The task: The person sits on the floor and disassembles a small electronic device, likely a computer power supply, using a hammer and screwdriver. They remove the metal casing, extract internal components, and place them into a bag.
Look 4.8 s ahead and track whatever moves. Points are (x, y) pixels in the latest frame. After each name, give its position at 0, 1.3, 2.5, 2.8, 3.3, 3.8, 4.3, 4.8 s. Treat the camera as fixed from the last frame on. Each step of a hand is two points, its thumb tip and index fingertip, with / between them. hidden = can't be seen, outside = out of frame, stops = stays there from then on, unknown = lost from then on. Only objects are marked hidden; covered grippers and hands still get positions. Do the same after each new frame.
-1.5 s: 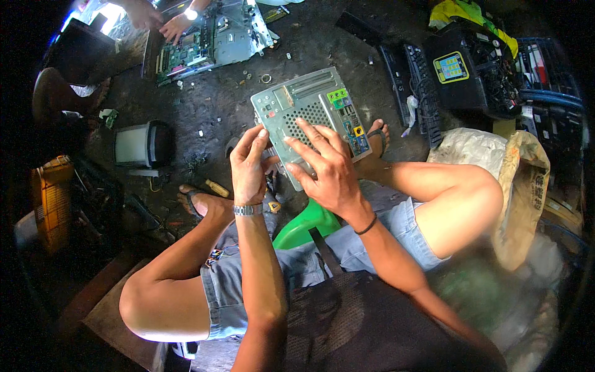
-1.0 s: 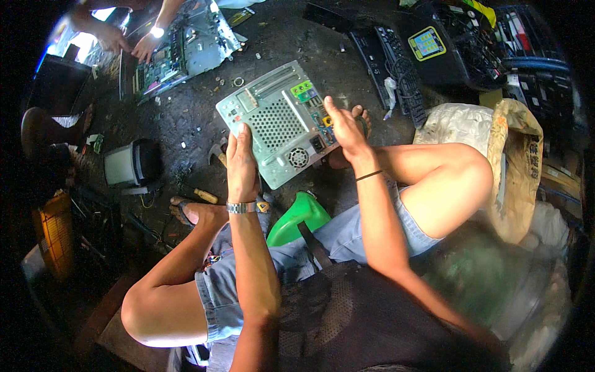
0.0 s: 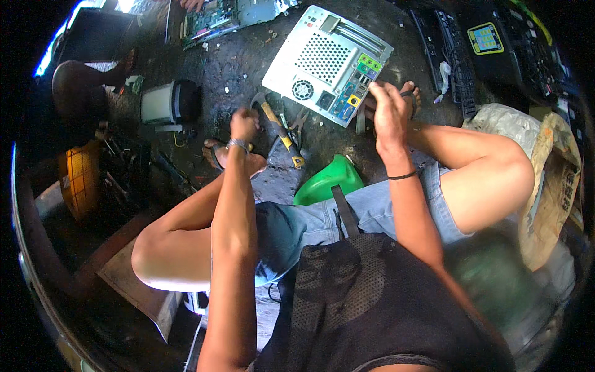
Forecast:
hammer with yellow and black handle: (278, 128) (269, 124) (140, 89) (108, 62) hidden hidden hidden hidden
wooden-handled screwdriver: hidden (312, 157) (255, 146) (248, 142) (237, 126) (245, 116) (257, 112) (241, 113)
left hand: (250, 115)/(257, 116) (289, 141)/(285, 144) (155, 99)/(151, 108) (170, 128)/(153, 98) (250, 128)/(253, 109) (266, 117)/(274, 99) (274, 115)/(285, 91) (261, 122)/(289, 92)
right hand: (372, 85)/(369, 80) (307, 153)/(312, 155) (258, 121)/(247, 129) (262, 109)/(243, 111) (278, 104)/(268, 95) (283, 103)/(275, 98) (281, 101)/(277, 100) (278, 99)/(274, 100)

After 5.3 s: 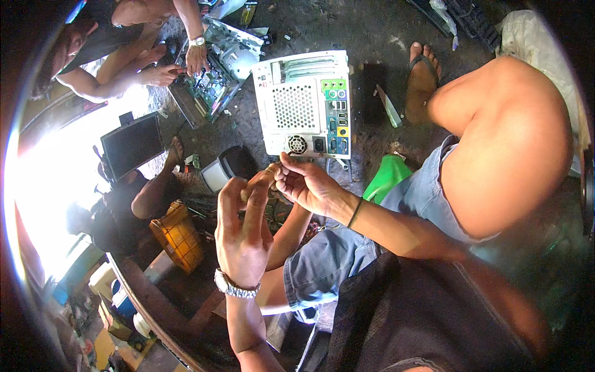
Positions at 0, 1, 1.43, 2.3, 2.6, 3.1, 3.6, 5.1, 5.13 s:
wooden-handled screwdriver: (267, 175) (263, 187) (258, 171) (263, 161) (263, 156) (254, 165) (261, 163) (299, 181) (298, 182)
left hand: (265, 200)/(264, 179) (258, 200)/(247, 169) (240, 188)/(239, 178) (250, 173)/(249, 162) (250, 167)/(250, 156) (246, 176)/(236, 156) (260, 182)/(269, 158) (295, 199)/(304, 179) (294, 198)/(299, 176)
right hand: (285, 159)/(277, 159) (278, 156)/(273, 160) (288, 144)/(268, 150) (282, 145)/(269, 146) (280, 142)/(273, 144) (273, 135)/(265, 141) (275, 138)/(275, 148) (313, 163)/(303, 162) (313, 163)/(303, 163)

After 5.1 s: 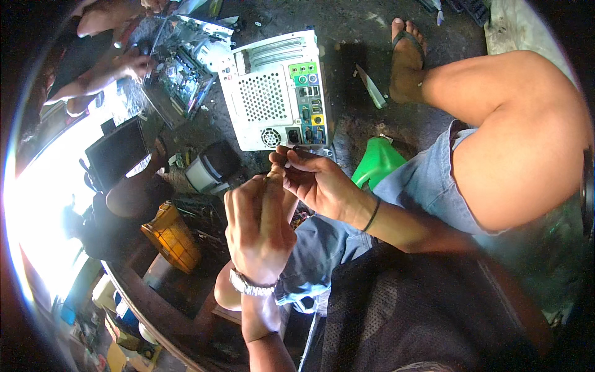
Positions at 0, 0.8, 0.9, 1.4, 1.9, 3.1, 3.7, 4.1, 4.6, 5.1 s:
wooden-handled screwdriver: (275, 174) (272, 175) (273, 174) (272, 186) (268, 179) (269, 146) (274, 142) (273, 143) (263, 148) (266, 152)
left hand: (271, 193)/(274, 170) (271, 202)/(272, 174) (270, 197)/(262, 166) (277, 201)/(268, 178) (257, 201)/(265, 182) (259, 168)/(268, 146) (258, 178)/(259, 142) (261, 178)/(263, 149) (255, 181)/(263, 155) (266, 186)/(273, 153)
right hand: (291, 152)/(281, 152) (286, 144)/(279, 153) (288, 141)/(279, 150) (285, 141)/(280, 154) (290, 128)/(273, 135) (294, 127)/(280, 125) (292, 127)/(280, 129) (291, 122)/(284, 133) (285, 119)/(283, 131) (284, 119)/(279, 129)

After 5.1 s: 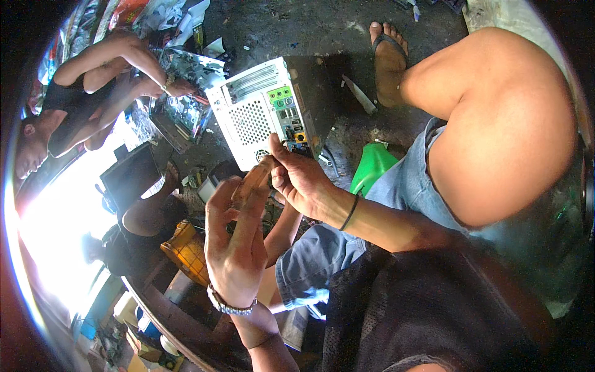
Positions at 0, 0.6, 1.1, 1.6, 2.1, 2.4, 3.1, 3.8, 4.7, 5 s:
wooden-handled screwdriver: (258, 175) (246, 166) (244, 145) (247, 137) (251, 130) (240, 131) (241, 135) (243, 142) (247, 131) (248, 140)
left hand: (258, 204)/(257, 178) (242, 187)/(241, 167) (237, 163)/(241, 145) (237, 160)/(247, 135) (242, 142)/(241, 131) (224, 161)/(239, 129) (210, 150)/(218, 127) (215, 144)/(215, 127) (216, 169)/(222, 143) (226, 144)/(213, 162)
right hand: (274, 143)/(271, 152) (273, 131)/(261, 139) (270, 123)/(255, 121) (271, 122)/(258, 119) (265, 121)/(259, 119) (263, 120)/(258, 120) (265, 115)/(257, 121) (264, 116)/(255, 118) (268, 113)/(260, 117) (272, 111)/(265, 116)

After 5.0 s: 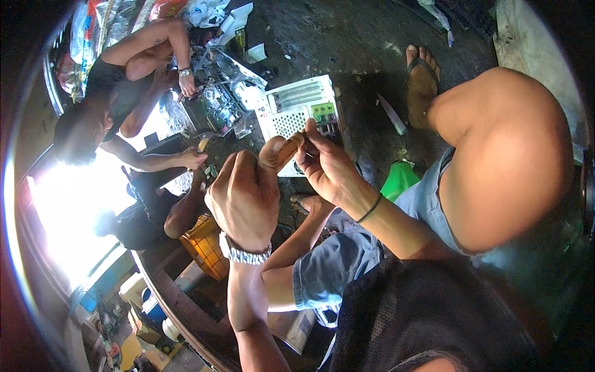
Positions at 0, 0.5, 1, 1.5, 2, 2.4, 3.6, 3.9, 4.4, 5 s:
wooden-handled screwdriver: (289, 148) (282, 147) (291, 145) (246, 151) (234, 129) (241, 101) (241, 97) (248, 98) (248, 101) (248, 95)
left hand: (271, 150)/(257, 164) (260, 150)/(255, 150) (277, 160)/(261, 163) (236, 170)/(237, 157) (220, 140)/(206, 127) (223, 113)/(209, 107) (222, 107)/(215, 99) (226, 86)/(216, 88) (231, 98)/(222, 100) (235, 85)/(225, 82)
right hand: (311, 124)/(304, 127) (310, 124)/(298, 123) (313, 118)/(303, 120) (283, 145)/(280, 145) (261, 107)/(249, 101) (255, 99)/(249, 100) (257, 93)/(256, 92) (255, 94)/(255, 94) (253, 104)/(255, 93) (255, 100)/(254, 88)

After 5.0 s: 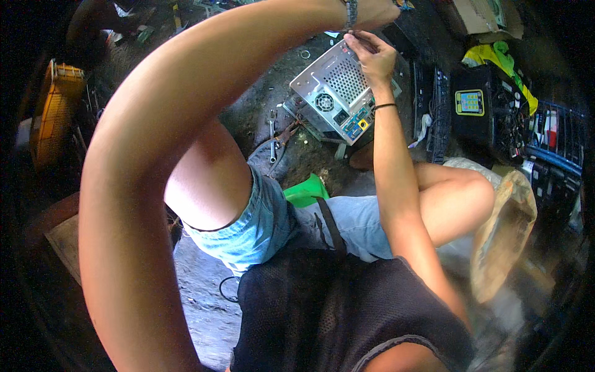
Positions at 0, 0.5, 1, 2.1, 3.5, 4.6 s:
wooden-handled screwdriver: (357, 33) (371, 43) (369, 37) (366, 19) (360, 36) (360, 29)
left hand: (380, 27)/(375, 16) (388, 32)/(383, 25) (397, 23)/(387, 14) outside (372, 27)/(367, 15) (383, 18)/(366, 10)

